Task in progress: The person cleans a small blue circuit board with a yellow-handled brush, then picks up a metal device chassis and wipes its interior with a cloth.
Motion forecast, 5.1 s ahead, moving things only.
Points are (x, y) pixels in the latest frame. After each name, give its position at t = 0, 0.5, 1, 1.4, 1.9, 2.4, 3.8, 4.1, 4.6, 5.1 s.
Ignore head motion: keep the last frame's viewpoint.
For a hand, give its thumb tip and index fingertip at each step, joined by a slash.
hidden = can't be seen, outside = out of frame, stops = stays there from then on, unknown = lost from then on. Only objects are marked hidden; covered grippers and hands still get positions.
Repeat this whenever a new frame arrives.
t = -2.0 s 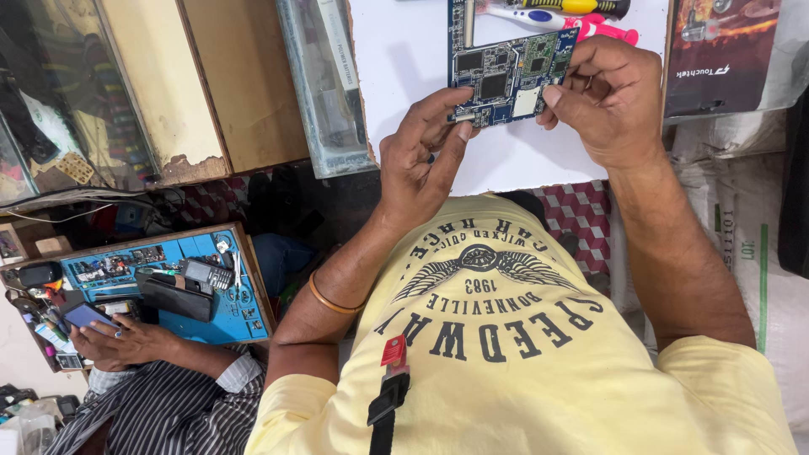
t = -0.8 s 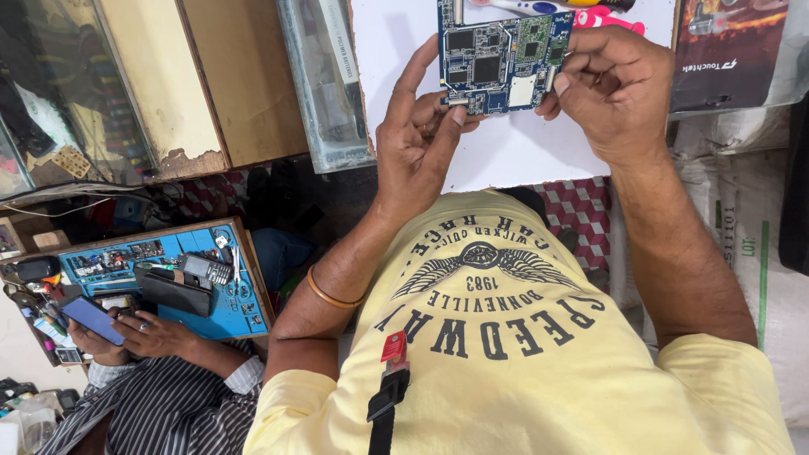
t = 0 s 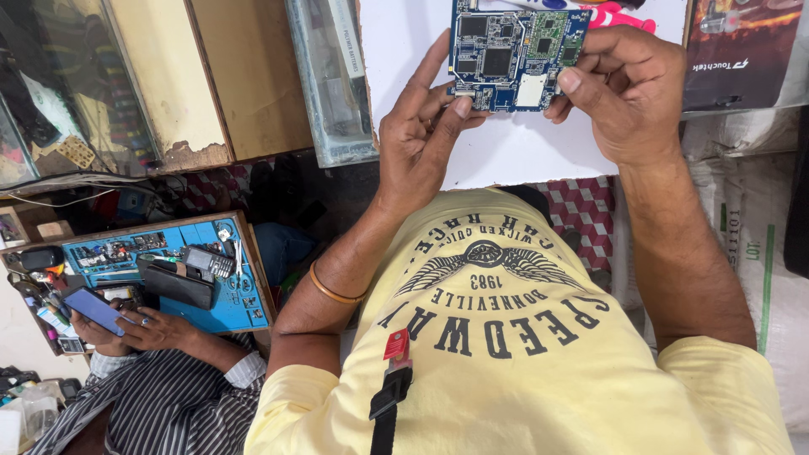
small blue circuit board: (516, 59) (514, 60) (524, 65) (524, 65) (528, 65) (529, 65) (521, 66) (449, 71) (455, 92) (453, 93)
left hand: (462, 106)/(442, 43) (462, 104)/(454, 52) (462, 104)/(454, 45) (463, 102)/(455, 48) (466, 104)/(466, 59) (467, 105)/(467, 60) (460, 104)/(457, 55) (392, 91)/(392, 48) (422, 90)/(404, 50) (442, 115)/(428, 74)
right hand: (568, 73)/(563, 62) (563, 77)/(560, 64) (569, 87)/(566, 71) (572, 84)/(569, 66) (570, 83)/(571, 64) (572, 85)/(572, 66) (577, 90)/(587, 50) (642, 54)/(654, 39) unknown

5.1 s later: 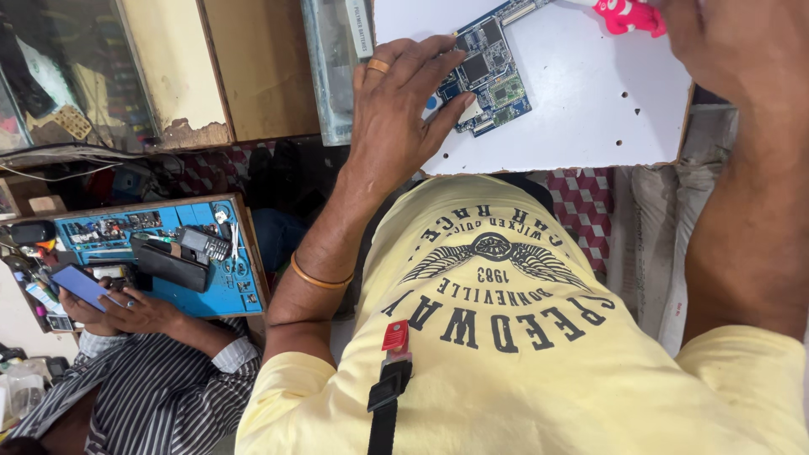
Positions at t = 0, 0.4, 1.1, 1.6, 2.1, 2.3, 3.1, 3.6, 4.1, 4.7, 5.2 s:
small blue circuit board: (483, 78) (494, 89) (494, 89) (494, 89) (494, 89) (494, 89) (490, 78) (504, 84) (501, 87) (502, 91) (453, 60)
yellow and black handled tool: hidden (639, 45) (590, 85) (619, 93) (616, 104) (632, 96) (588, 112) (587, 124) (611, 93) (612, 127) (625, 116)
left hand: (469, 100)/(459, 57) (509, 81)/(502, 19) (559, 32)/(563, 30) outside (532, 85)/(541, 68) (537, 83)/(549, 69) (487, 133)/(460, 47) (517, 143)/(482, 72) (517, 150)/(486, 81) (514, 155)/(479, 83) (441, 93)/(445, 37)
right hand: outside (651, 75)/(662, 66) (597, 97)/(607, 96) (622, 108)/(645, 96) (621, 117)/(643, 98) (638, 112)/(677, 84) (565, 119)/(582, 99) (571, 121)/(572, 106) (593, 89)/(590, 85) (599, 124)/(605, 111) (610, 118)/(615, 98)

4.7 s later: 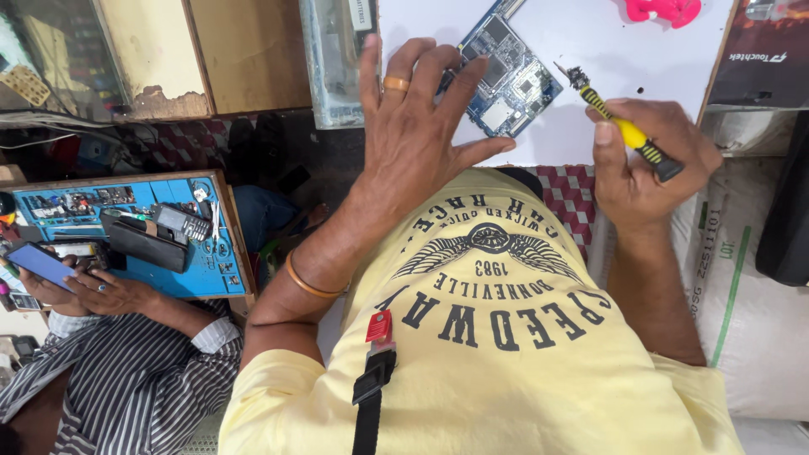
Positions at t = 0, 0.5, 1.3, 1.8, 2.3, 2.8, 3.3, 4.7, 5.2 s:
small blue circuit board: (507, 78) (457, 41) (507, 55) (520, 49) (518, 51) (516, 53) stops
yellow and black handled tool: (622, 126) (636, 116) (565, 144) (560, 152) (554, 144) (545, 154) (537, 151) (527, 170) (516, 165)
left hand: (514, 150)/(482, 68) (441, 77)/(450, 13) (479, 104)/(467, 33) (493, 104)/(483, 45) (491, 106)/(483, 50) (491, 104)/(480, 48) (492, 105)/(478, 50) (474, 97)/(479, 45) (471, 93)/(480, 51)
right hand: (609, 123)/(615, 108) (620, 117)/(627, 95) (551, 143)/(558, 130) (546, 147)/(552, 135) (541, 134)/(545, 129) (530, 148)/(537, 139) (524, 143)/(529, 133) (518, 168)/(523, 161) (507, 151)/(511, 142)

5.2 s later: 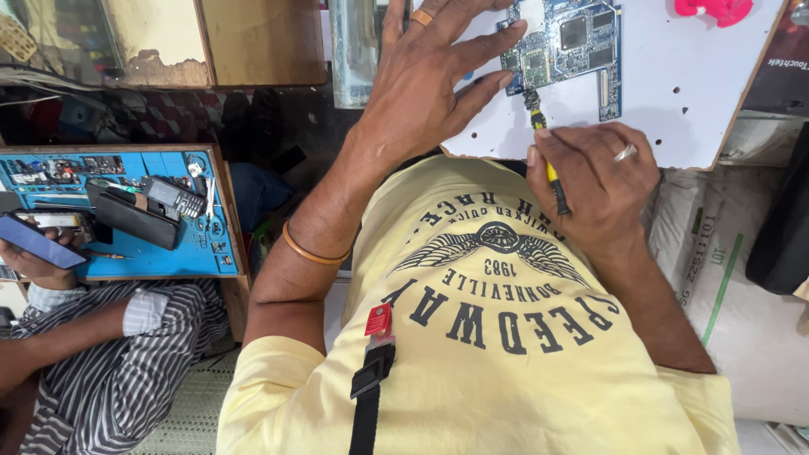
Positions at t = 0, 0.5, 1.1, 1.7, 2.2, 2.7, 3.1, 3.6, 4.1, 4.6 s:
small blue circuit board: (560, 40) (559, 39) (565, 34) (570, 35) (571, 39) (574, 36) (572, 44) stops
yellow and black handled tool: (546, 154) (542, 143) (550, 145) (551, 151) (573, 175) (561, 169) (553, 162) (550, 152) (556, 168) (610, 191)
left hand: (505, 75)/(520, 30) (505, 76)/(517, 29) (509, 75)/(520, 28) (513, 74)/(526, 26) (517, 77)/(528, 31) (526, 83)/(527, 29) (525, 92)/(525, 27) stops
right hand: (537, 139)/(544, 129) (535, 141)/(541, 131) (542, 144)/(549, 142) (537, 147)/(547, 139) (562, 167)/(569, 157) (555, 167)/(560, 157) (542, 162)/(550, 151) (544, 156)/(551, 144) (540, 154)/(549, 145) (595, 182)/(605, 172)

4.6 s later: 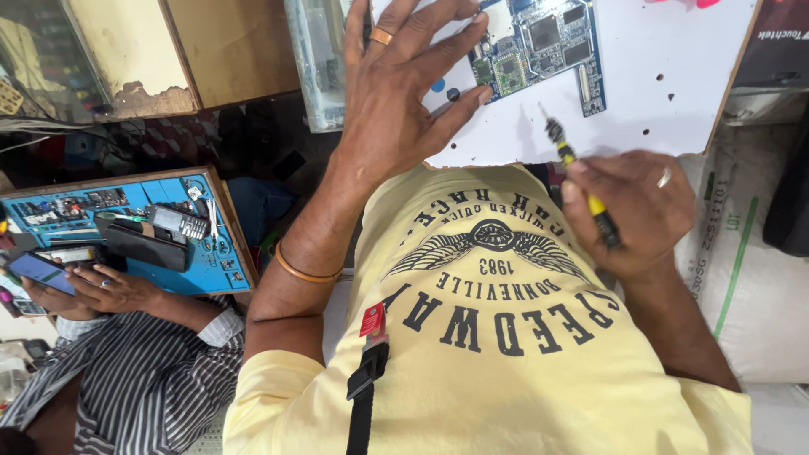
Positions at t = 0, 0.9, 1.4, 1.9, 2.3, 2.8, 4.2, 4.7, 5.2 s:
small blue circuit board: (531, 43) (530, 42) (532, 41) (528, 47) (532, 39) (511, 46) (523, 76) stops
yellow and black handled tool: (584, 186) (572, 149) (566, 134) (573, 159) (568, 142) (603, 159) (578, 135) (570, 137) (569, 139)
left hand: (484, 93)/(483, 31) (493, 105)/(480, 34) (487, 107)/(483, 34) (492, 102)/(480, 34) (489, 98)/(481, 27) (465, 68)/(446, 14) (496, 96)/(487, 42) (483, 82)/(482, 69) (482, 87)/(482, 76)
right hand: (569, 177)/(576, 166) (554, 149)/(563, 142) (545, 140)/(554, 125) (551, 145)/(553, 131) (552, 142)/(560, 134) (590, 154)/(592, 146) (560, 131)/(567, 124) (549, 131)/(552, 122) (546, 134)/(549, 124)

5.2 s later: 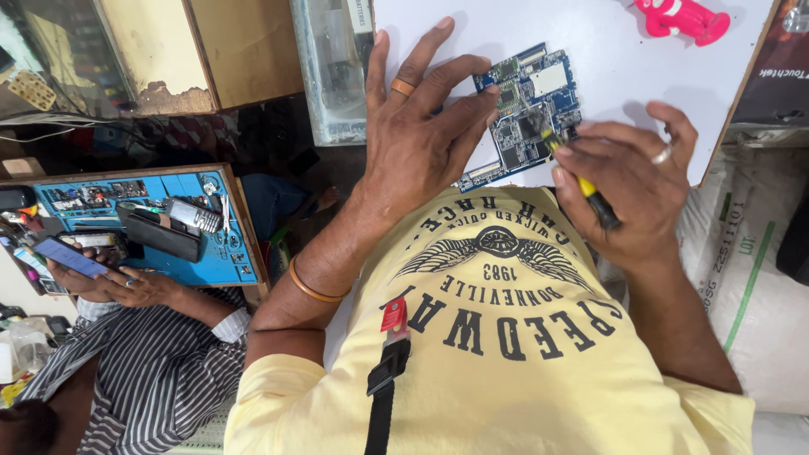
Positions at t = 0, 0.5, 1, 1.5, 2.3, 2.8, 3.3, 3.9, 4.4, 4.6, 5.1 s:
small blue circuit board: (530, 106) (529, 103) (532, 102) (530, 107) (529, 96) (527, 101) (525, 103) (528, 102) (529, 86) stops
yellow and black handled tool: (578, 173) (574, 166) (575, 160) (573, 182) (575, 161) (572, 166) (565, 163) (570, 170) (576, 145) (572, 143) (592, 184)
left hand: (494, 118)/(495, 108) (492, 117)/(495, 105) (496, 118)/(497, 106) (495, 117)/(496, 105) (491, 110)/(495, 98) (489, 113)/(493, 101) (489, 113)/(492, 101) (487, 107)/(491, 95) (489, 94)/(487, 79) (477, 104)/(482, 81) (485, 125)/(481, 89)
right hand: (556, 166)/(559, 157) (554, 162)/(554, 149) (551, 155)/(554, 146) (552, 155)/(554, 149) (557, 160)/(561, 153) (551, 152)/(555, 144) (547, 155)/(549, 143) (552, 150)/(554, 144) (555, 138)/(559, 131) (559, 141)/(558, 137) (571, 179)/(572, 168)

